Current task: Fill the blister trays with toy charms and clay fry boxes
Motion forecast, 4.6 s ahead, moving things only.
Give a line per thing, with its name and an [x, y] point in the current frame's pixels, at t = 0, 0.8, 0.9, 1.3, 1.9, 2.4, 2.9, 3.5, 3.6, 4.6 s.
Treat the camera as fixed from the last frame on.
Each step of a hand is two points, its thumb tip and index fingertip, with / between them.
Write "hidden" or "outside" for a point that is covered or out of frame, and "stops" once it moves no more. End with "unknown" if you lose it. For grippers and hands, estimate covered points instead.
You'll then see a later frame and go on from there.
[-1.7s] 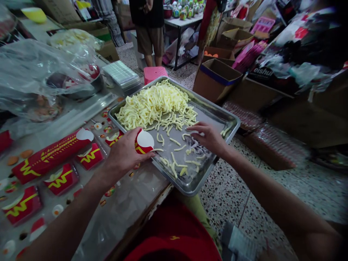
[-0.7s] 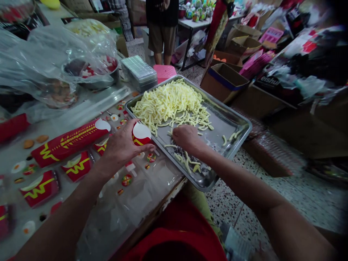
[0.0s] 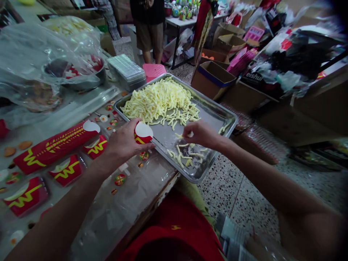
red fry box: [143, 134] [173, 138] [172, 136] [169, 127] [155, 129] [171, 132] [171, 116] [159, 120] [157, 119] [155, 122]
left hand: [157, 144]/[145, 120] [176, 144]/[180, 131] [177, 144]/[181, 132] [178, 139]/[174, 116] [163, 138]/[158, 116] [175, 138]/[173, 119] [173, 123]/[173, 111] [168, 129]/[159, 112] [168, 127]/[157, 112] [161, 129]/[156, 111]
right hand: [184, 139]/[182, 141] [178, 140]/[174, 139] [178, 139]/[174, 136] [186, 120]/[184, 119] [186, 124]/[185, 123] [184, 127]/[183, 126] [174, 121]/[170, 124] [181, 152]/[184, 153] [181, 149]/[183, 150] [174, 134]/[172, 126]

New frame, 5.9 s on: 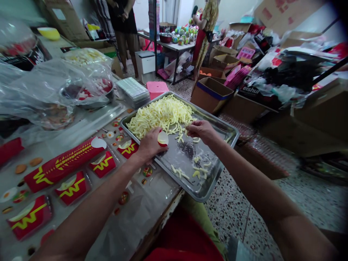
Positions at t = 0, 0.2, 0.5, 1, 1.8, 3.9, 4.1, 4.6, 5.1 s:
red fry box: [163, 139] [169, 143] [175, 143] [172, 145] [174, 146] hidden hidden hidden hidden
left hand: [168, 148]/[163, 130] [175, 152]/[170, 132] [177, 148]/[174, 133] [176, 152]/[173, 135] [176, 150]/[176, 134] unknown
right hand: [185, 127]/[188, 129] [184, 124]/[187, 128] [178, 140]/[178, 144] [179, 141]/[175, 141] [177, 146]/[171, 146] outside/[72, 255] [104, 197]/[111, 193] [93, 147]/[100, 150] [113, 137]/[115, 137]

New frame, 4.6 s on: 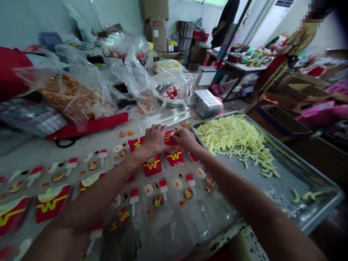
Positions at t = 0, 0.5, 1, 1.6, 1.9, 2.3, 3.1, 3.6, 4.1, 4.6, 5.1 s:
red fry box: hidden [197, 132] [231, 155] [257, 169] [257, 178] [255, 180] [258, 163] [250, 167] [257, 180] [258, 174] [242, 153]
left hand: [171, 147]/[166, 131] [185, 143]/[182, 126] [237, 165]/[233, 141] [255, 179]/[256, 157] [256, 192]/[254, 169] [252, 185]/[260, 170] [260, 176]/[260, 153] [252, 179]/[251, 157] [254, 185]/[258, 172] [258, 182]/[264, 165] [248, 166]/[247, 144]
right hand: [173, 136]/[175, 141] [199, 136]/[197, 136] [280, 165]/[277, 164] [271, 172]/[268, 170] [272, 174]/[268, 171] [269, 181]/[261, 182] [271, 157]/[272, 161] [269, 169]/[267, 170] [265, 181]/[258, 181] [271, 175]/[270, 171] [257, 157]/[256, 157]

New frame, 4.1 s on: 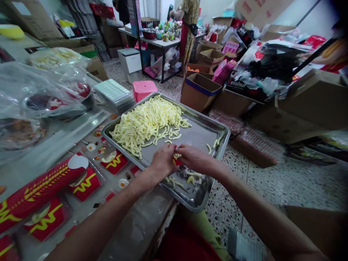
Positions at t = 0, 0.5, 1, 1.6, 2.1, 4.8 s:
red fry box: [177, 158] [173, 154] [153, 143] [169, 144] [175, 158] hidden
left hand: [176, 164]/[176, 151] [176, 160]/[175, 144] [162, 153]/[154, 132] [170, 153]/[165, 135] [174, 162]/[173, 145] outside
right hand: [179, 158]/[175, 160] [177, 152]/[176, 149] [176, 134]/[176, 134] [175, 142]/[173, 141] [173, 154]/[170, 158] [95, 157]/[97, 155]

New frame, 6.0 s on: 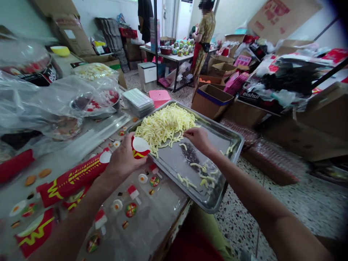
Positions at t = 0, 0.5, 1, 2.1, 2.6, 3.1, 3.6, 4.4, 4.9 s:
red fry box: [140, 148] [163, 146] [180, 156] [145, 164] [155, 168] [169, 158] [180, 161] [189, 161] [187, 166]
left hand: [146, 156]/[138, 134] [164, 153]/[159, 132] [177, 164]/[178, 148] [157, 169]/[146, 149] [162, 177]/[155, 150] [176, 167]/[172, 142] [185, 169]/[183, 144] [189, 169]/[190, 148] [188, 168]/[188, 149]
right hand: [182, 135]/[181, 135] [183, 139]/[182, 137] [186, 155]/[182, 155] [184, 142]/[179, 137] [185, 148]/[178, 141] [207, 162]/[208, 162] [212, 162]/[212, 162] [214, 158]/[214, 157] [191, 166]/[187, 168]

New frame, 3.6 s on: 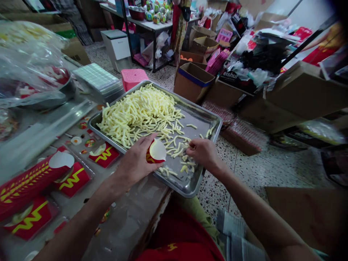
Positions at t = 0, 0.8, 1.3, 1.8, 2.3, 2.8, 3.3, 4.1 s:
red fry box: [156, 152] [167, 151] [164, 157] [148, 169] [147, 159] [163, 155] [143, 167] hidden
left hand: [162, 160]/[158, 134] [168, 159]/[168, 136] [166, 158]/[165, 138] [154, 171]/[150, 145] [155, 166]/[149, 139] [163, 163]/[163, 139] [149, 173]/[135, 148] unknown
right hand: [192, 147]/[192, 148] [194, 143]/[194, 143] [168, 156]/[164, 159] unknown

